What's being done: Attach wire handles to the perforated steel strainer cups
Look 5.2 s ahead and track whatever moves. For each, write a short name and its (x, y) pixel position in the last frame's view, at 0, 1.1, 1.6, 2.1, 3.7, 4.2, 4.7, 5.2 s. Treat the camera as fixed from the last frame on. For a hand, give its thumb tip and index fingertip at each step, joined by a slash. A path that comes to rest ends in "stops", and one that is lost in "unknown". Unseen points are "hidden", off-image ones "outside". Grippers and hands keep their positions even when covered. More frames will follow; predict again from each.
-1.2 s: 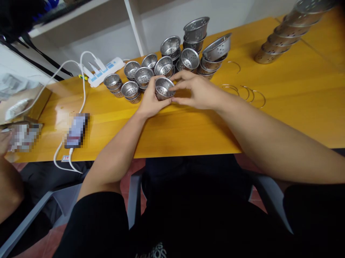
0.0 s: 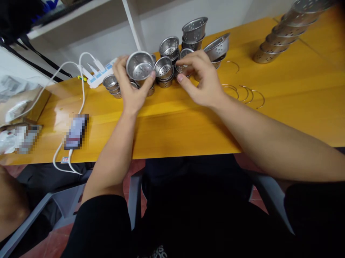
perforated steel strainer cup: (111, 82) (111, 82) (111, 82) hidden hidden (103, 81) (102, 80) (98, 80)
curved wire handle: (231, 87) (231, 87) (231, 87) (231, 87) (231, 87) (227, 86) (224, 86) (222, 86)
left hand: (151, 78)/(130, 56) (150, 76)/(133, 63) (110, 75)/(97, 74) unknown
right hand: (174, 81)/(172, 65) (173, 84)/(170, 76) (173, 85)/(170, 77) (174, 84)/(170, 80) (168, 95)/(173, 93) (212, 77)/(222, 77) unknown

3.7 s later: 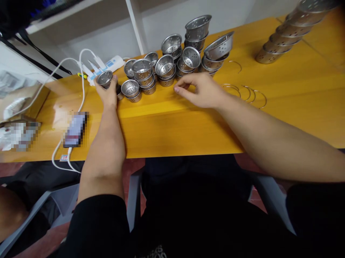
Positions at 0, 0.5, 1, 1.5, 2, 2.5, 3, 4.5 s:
perforated steel strainer cup: hidden (104, 78) (103, 77) (99, 77) (106, 60) (164, 78) (166, 82) (173, 86)
curved wire handle: (232, 86) (229, 86) (226, 86) (224, 85) (199, 77) (187, 83) (191, 66) (184, 76)
right hand: (170, 93)/(175, 92) (214, 77)/(224, 76) unknown

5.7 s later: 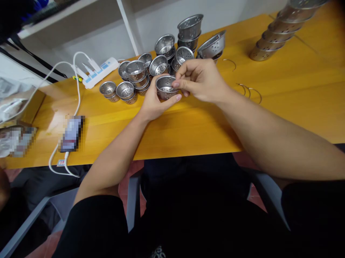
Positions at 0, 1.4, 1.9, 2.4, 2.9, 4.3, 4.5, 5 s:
perforated steel strainer cup: (108, 90) (108, 90) (108, 90) (108, 90) (108, 90) (108, 86) (109, 86) (127, 86)
left hand: (175, 103)/(167, 76) (173, 100)/(164, 77) (173, 100)/(165, 77) (173, 102)/(165, 76) (170, 100)/(163, 84) (117, 86)/(102, 83) (122, 89)/(106, 82) unknown
right hand: (169, 89)/(177, 84) (170, 86)/(169, 79) (168, 93)/(171, 86) (171, 101)/(165, 95) (171, 97)/(176, 92) (178, 94)/(178, 89) (176, 94)/(176, 90) (198, 90)/(199, 91)

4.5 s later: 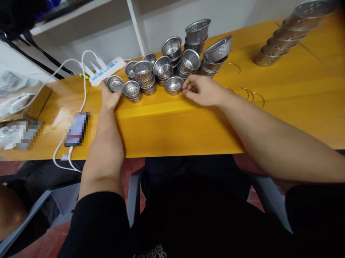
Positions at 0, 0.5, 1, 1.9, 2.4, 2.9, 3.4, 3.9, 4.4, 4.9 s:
perforated steel strainer cup: (114, 84) (133, 84) (161, 85) (161, 85) (161, 87) (166, 87) (166, 88) (171, 90) stops
curved wire handle: hidden hidden hidden (224, 97) (194, 80) (188, 77) (184, 78) (182, 79) (182, 79) (181, 90)
right hand: (181, 95)/(181, 91) (202, 91)/(203, 92) (235, 90)/(236, 89) (219, 98)/(222, 96) (194, 83)/(189, 84) (175, 82)/(182, 80) (173, 84)/(180, 82) (175, 86)/(179, 86) (173, 85)/(178, 83) (175, 95)/(184, 86)

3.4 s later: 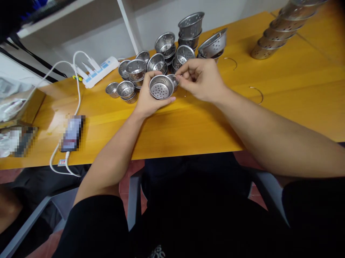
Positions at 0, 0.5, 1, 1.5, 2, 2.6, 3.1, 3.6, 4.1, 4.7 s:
perforated steel strainer cup: (161, 87) (167, 89) (169, 89) (169, 90) (168, 89) (164, 86) (164, 85) (171, 75) (170, 79) (170, 79)
curved wire handle: (177, 77) (176, 78) (175, 77) (174, 89) (172, 89) (171, 79) hidden hidden hidden hidden
left hand: (171, 105)/(159, 74) (177, 106)/(169, 77) (180, 104)/(170, 79) (176, 105)/(172, 78) (177, 103)/(171, 79) (173, 99)/(165, 75) (172, 95)/(162, 68) (172, 100)/(164, 79) (172, 99)/(164, 78) (147, 74)/(138, 82)
right hand: (168, 83)/(175, 81) (170, 85)/(175, 85) (169, 84)/(173, 82) (170, 95)/(179, 85) (163, 95)/(176, 86) (170, 89)/(172, 87) (169, 98)/(165, 91) (172, 85)/(175, 83) (172, 88)/(172, 85) (171, 88)/(175, 81)

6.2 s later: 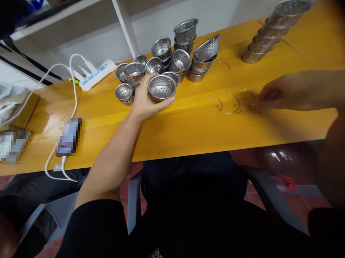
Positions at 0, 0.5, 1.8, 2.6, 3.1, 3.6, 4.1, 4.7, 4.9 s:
perforated steel strainer cup: (162, 88) (166, 95) (161, 86) (162, 85) (163, 88) (164, 88) (161, 88) stops
curved wire handle: (254, 106) (234, 100) (179, 67) (178, 70) (173, 78) (172, 77) (169, 81) (168, 90) (167, 92)
left hand: (174, 101)/(161, 77) (176, 107)/(168, 86) (169, 105)/(160, 76) (169, 102)/(162, 73) (172, 104)/(163, 76) (174, 109)/(164, 77) (168, 99)/(165, 81) (171, 102)/(165, 78) (171, 100)/(164, 78)
right hand: (240, 113)/(264, 108) (236, 109)/(245, 105) (175, 71)/(176, 71) (167, 70)/(176, 73) (165, 84)/(172, 82) (164, 84)/(171, 83) (163, 82)/(166, 83) (168, 96)/(171, 89) (168, 99)/(171, 90)

